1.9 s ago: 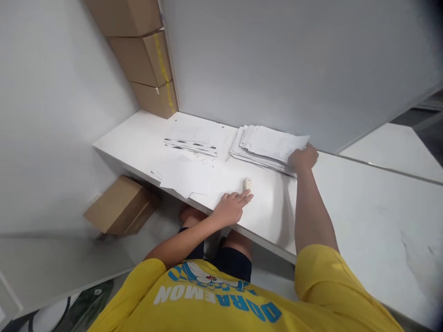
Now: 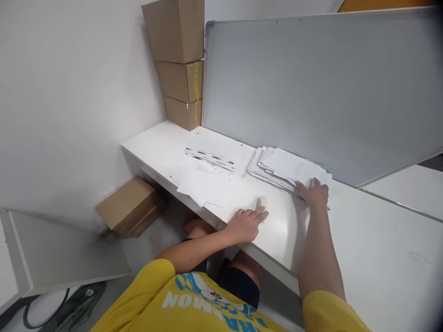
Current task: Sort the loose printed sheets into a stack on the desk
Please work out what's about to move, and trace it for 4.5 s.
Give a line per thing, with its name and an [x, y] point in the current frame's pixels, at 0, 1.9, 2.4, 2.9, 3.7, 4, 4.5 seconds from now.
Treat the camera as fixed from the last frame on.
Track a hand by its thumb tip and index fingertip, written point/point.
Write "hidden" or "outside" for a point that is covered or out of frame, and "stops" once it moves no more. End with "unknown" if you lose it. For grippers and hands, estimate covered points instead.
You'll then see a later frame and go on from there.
printed form sheets: [204, 184] [204, 184] [203, 189] [237, 218] [233, 234] [237, 234] [261, 216]
left hand: [257, 227]/[267, 213] [244, 223]/[258, 210] [202, 206]/[211, 200] [199, 215]/[204, 214] [205, 219]/[207, 225] [213, 230]/[213, 230] [224, 212]/[221, 207]

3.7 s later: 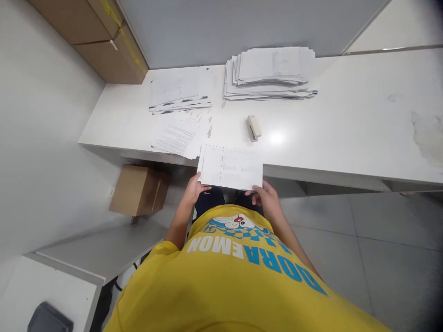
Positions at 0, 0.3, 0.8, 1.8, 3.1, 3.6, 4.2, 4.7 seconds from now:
small cream stapler: [254, 128] [254, 128] [254, 128] [254, 128] [254, 128] [254, 128] [254, 128] [248, 121]
printed form sheets: [231, 168] [235, 166] [250, 138] [249, 184] [262, 128] [264, 132] [275, 152] [286, 150]
left hand: [203, 170]/[207, 174] [213, 175]/[214, 175] [214, 155]/[211, 152] [235, 182]/[230, 171] [234, 129]/[226, 122] [227, 131]/[222, 124] [237, 145]/[238, 132] [246, 139]/[254, 133]
right hand: [252, 185]/[251, 183] [250, 184]/[249, 181] [273, 148]/[270, 146] [253, 191]/[249, 184] [283, 128]/[284, 118] [293, 135]/[293, 134] [298, 146]/[299, 146] [311, 142]/[312, 143]

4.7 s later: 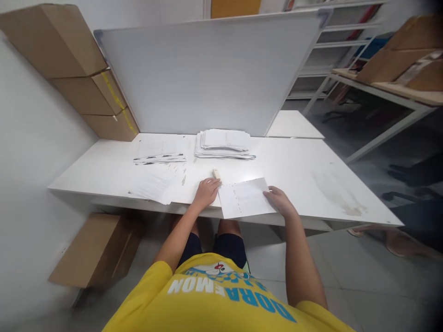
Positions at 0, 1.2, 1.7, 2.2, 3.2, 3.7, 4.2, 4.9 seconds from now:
small cream stapler: [216, 175] [217, 180] [223, 185] [219, 183] stops
printed form sheets: [246, 198] [236, 136] [227, 144] stops
printed text sheets: [152, 186] [152, 186] [152, 186] [149, 193] [184, 203] [194, 204] [206, 201] [218, 201]
left hand: [217, 189]/[222, 184] [218, 184]/[215, 175] [219, 184]/[218, 179] [180, 206]/[176, 193] [178, 214]/[182, 206] [171, 199]/[172, 197] [184, 202]/[185, 204] [193, 191]/[195, 192]
right hand: [263, 192]/[265, 193] [256, 140]/[258, 139] unknown

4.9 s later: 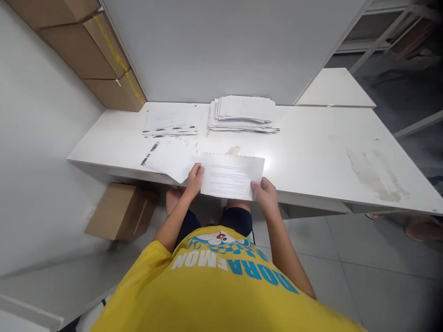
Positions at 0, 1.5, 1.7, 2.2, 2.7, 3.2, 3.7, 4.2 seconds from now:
small cream stapler: [233, 151] [232, 153] [232, 154] [230, 157] [228, 160] stops
printed text sheets: [231, 176] [274, 165] [271, 124] [244, 111] stops
printed sheets with handwritten back: [174, 159] [174, 159] [174, 159] [174, 159] [171, 163] [172, 163] [199, 175] [180, 183]
left hand: [203, 165]/[205, 166] [225, 168]/[238, 158] [231, 169]/[236, 153] [235, 170]/[234, 152] [206, 178]/[201, 162] [178, 179]/[181, 181] [164, 185]/[173, 190] [160, 196]/[161, 198]
right hand: [253, 181]/[254, 184] [298, 176]/[297, 179] [293, 134]/[294, 136] [282, 128]/[283, 126] [284, 173]/[274, 172] [208, 197]/[204, 200] [216, 193]/[212, 190] [209, 176]/[211, 180]

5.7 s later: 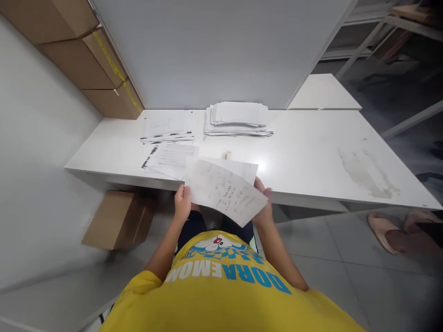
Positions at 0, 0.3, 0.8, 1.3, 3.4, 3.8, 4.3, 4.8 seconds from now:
printed sheets with handwritten back: [224, 187] [228, 165] [214, 168] [228, 180] [254, 169] [248, 172] [239, 188] [247, 189]
left hand: [188, 185]/[190, 192] [195, 168]/[198, 172] [193, 165]/[196, 163] [175, 186]/[180, 190] [224, 169]/[218, 173] [228, 178]/[221, 170] [207, 182]/[205, 172] [218, 185]/[218, 178]

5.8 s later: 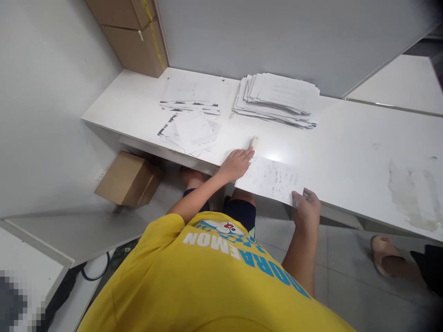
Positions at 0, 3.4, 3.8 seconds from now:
printed sheets with handwritten back: [273, 179] [265, 100] [265, 100]
white sheet with faint print: [193, 130] [204, 138] [215, 155]
left hand: [250, 163]/[256, 152] [220, 166]/[213, 147] [215, 171]/[217, 171]

